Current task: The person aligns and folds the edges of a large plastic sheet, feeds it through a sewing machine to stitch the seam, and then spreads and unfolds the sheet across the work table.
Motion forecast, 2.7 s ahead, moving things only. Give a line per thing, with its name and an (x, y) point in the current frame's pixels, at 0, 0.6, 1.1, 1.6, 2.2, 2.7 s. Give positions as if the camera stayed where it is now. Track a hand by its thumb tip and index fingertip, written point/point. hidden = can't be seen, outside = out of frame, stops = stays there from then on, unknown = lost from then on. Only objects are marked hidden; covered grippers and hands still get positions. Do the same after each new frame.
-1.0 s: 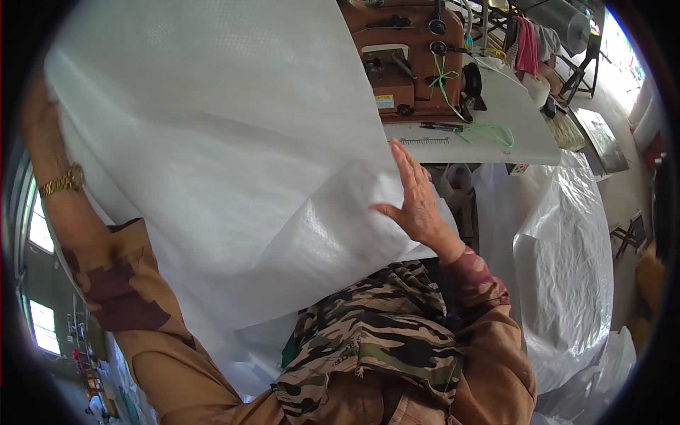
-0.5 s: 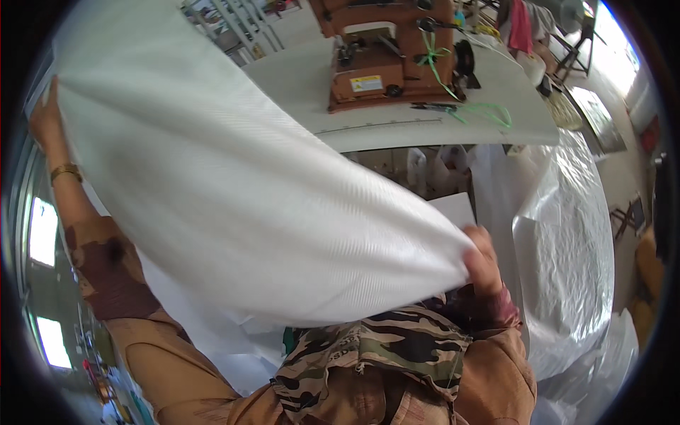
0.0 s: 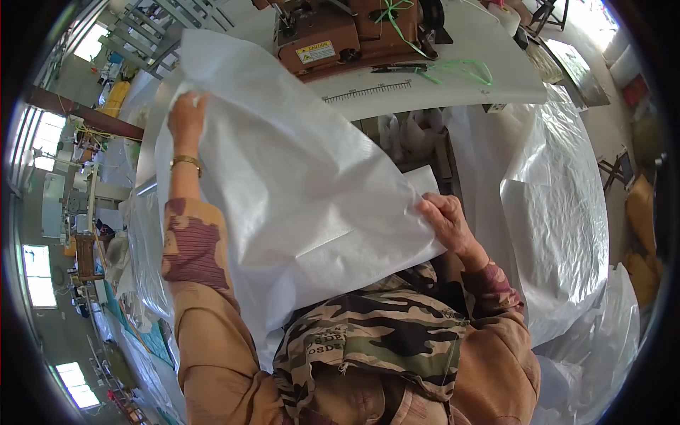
large white woven plastic sheet: (303, 197) (279, 187) (260, 206) (251, 209) (257, 206) (269, 212)
clear plastic film: (147, 244) (147, 244) (147, 244) (167, 252) (172, 261) (181, 272)
left hand: (202, 95)/(188, 92) (225, 121)/(215, 125) (171, 246)/(171, 242) (206, 265)/(202, 265) (207, 269)/(203, 273) (228, 345)/(225, 347)
right hand: (422, 203)/(426, 217) (316, 161)/(303, 141) (203, 138)/(200, 131) (207, 137)/(201, 131) (205, 135)/(202, 128) (207, 130)/(204, 124)

